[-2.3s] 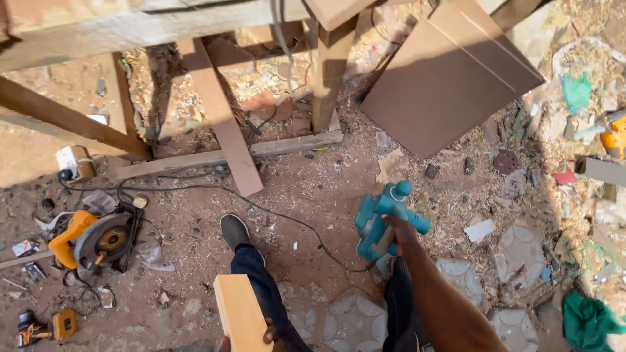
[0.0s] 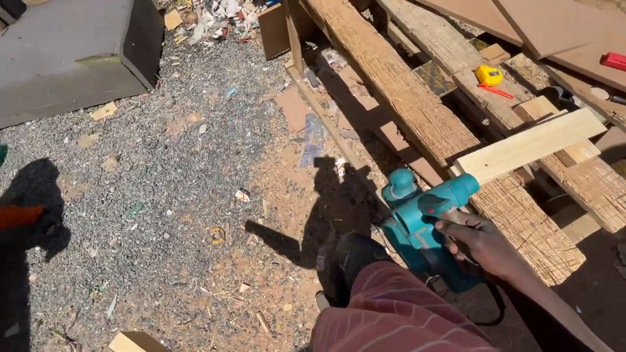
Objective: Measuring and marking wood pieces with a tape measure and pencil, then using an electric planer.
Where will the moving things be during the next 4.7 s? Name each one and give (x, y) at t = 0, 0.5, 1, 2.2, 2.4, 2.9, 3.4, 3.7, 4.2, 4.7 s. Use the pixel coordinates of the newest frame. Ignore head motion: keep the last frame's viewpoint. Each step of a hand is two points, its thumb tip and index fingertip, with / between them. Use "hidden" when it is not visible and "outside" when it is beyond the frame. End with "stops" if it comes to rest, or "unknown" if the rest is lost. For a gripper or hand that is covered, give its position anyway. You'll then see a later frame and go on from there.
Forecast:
teal electric planer: (428, 225) (380, 105) (411, 3) outside stops
short pale wood block: hidden hidden (234, 53) outside outside outside outside outside outside outside
right hand: (438, 226)/(436, 227) (388, 94)/(384, 97) outside outside outside outside outside outside outside outside

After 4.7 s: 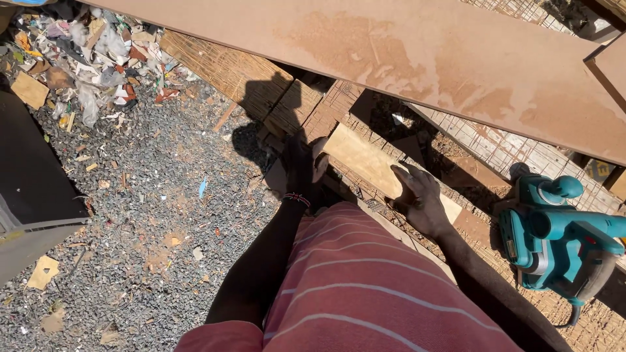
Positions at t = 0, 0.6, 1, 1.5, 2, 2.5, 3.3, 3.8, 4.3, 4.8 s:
short pale wood block: (388, 176) (404, 179) (425, 199) (441, 201) (424, 179) (416, 160) (408, 174) (414, 159) (387, 167) (386, 172)
left hand: (328, 157)/(328, 138) (330, 150)/(325, 128) (360, 146)/(357, 121) (342, 182)/(340, 154) (360, 178)/(347, 146) (359, 178)/(334, 156) (310, 158)/(297, 141) (373, 176)/(355, 138) (297, 194)/(273, 179) (358, 175)/(373, 141)
right hand: (388, 206)/(395, 167) (406, 209)/(410, 171) (424, 227)/(425, 185) (441, 232)/(456, 195) (433, 213)/(446, 176) (414, 188)/(426, 154) (410, 204)/(412, 170) (408, 192)/(424, 159) (388, 196)/(392, 162) (390, 197)/(395, 166)

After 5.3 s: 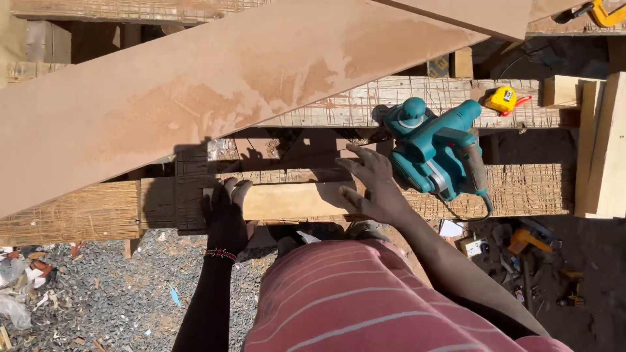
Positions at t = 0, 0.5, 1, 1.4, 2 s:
teal electric planer: (435, 149) (445, 145) (448, 147) (494, 183) (490, 190)
left hand: (256, 223)/(249, 180) (326, 209)/(309, 183) (428, 134)/(410, 132) (539, 164)/(498, 154) (543, 170)/(522, 159)
right hand: (345, 189)/(340, 160) (464, 150)/(470, 144) (486, 139)/(469, 174) (518, 230)/(512, 238) (492, 234)/(495, 244)

